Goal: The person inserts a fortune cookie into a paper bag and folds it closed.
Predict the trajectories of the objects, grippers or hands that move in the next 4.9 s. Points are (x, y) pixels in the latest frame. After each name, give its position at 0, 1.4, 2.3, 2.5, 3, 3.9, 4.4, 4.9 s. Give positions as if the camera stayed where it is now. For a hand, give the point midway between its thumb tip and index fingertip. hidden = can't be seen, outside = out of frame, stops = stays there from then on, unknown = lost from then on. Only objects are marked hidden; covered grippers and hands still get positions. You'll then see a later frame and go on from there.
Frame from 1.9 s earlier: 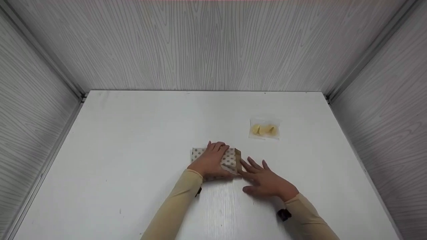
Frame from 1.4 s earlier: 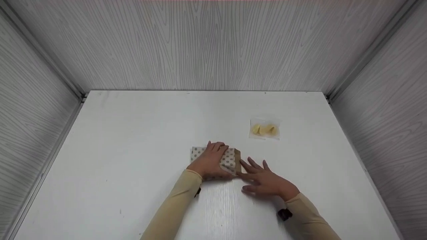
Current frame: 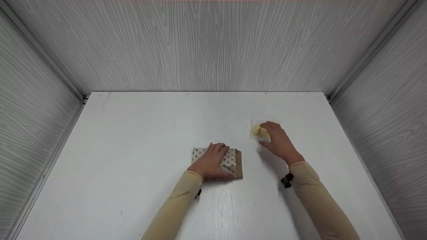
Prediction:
wrapped fortune cookie: (258, 130) (256, 133) (252, 136) (252, 141) (250, 153) (246, 163) stops
right hand: (257, 132) (253, 130) (249, 134) (248, 139) (246, 151) (241, 162) stops

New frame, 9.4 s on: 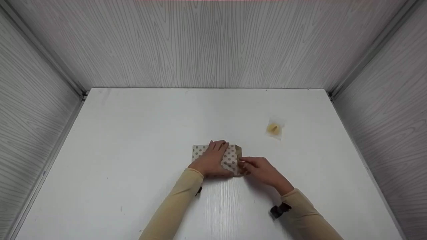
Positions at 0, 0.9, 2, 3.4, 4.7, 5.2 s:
right hand: (238, 158) (239, 158) (268, 129) (276, 121) (275, 125) (273, 128)

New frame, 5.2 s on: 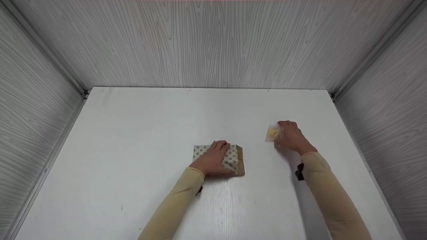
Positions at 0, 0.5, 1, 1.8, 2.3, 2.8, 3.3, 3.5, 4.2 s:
wrapped fortune cookie: (274, 134) (273, 136) (271, 143) (262, 153) (255, 156) (250, 159) (247, 161) stops
right hand: (274, 129) (275, 131) (272, 137) (261, 146) (254, 151) (249, 154) (245, 156) stops

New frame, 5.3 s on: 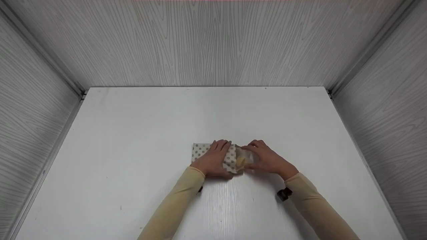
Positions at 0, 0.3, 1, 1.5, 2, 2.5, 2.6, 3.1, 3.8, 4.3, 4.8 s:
left hand: (229, 155) (229, 155) (230, 155) (230, 154) (230, 155) (230, 154) (230, 154) (231, 153) (231, 150) (222, 137) (221, 135)
right hand: (240, 155) (240, 154) (234, 152) (240, 149) (247, 155) (240, 157) (239, 157) (237, 157) (242, 156) (246, 166) (241, 172)

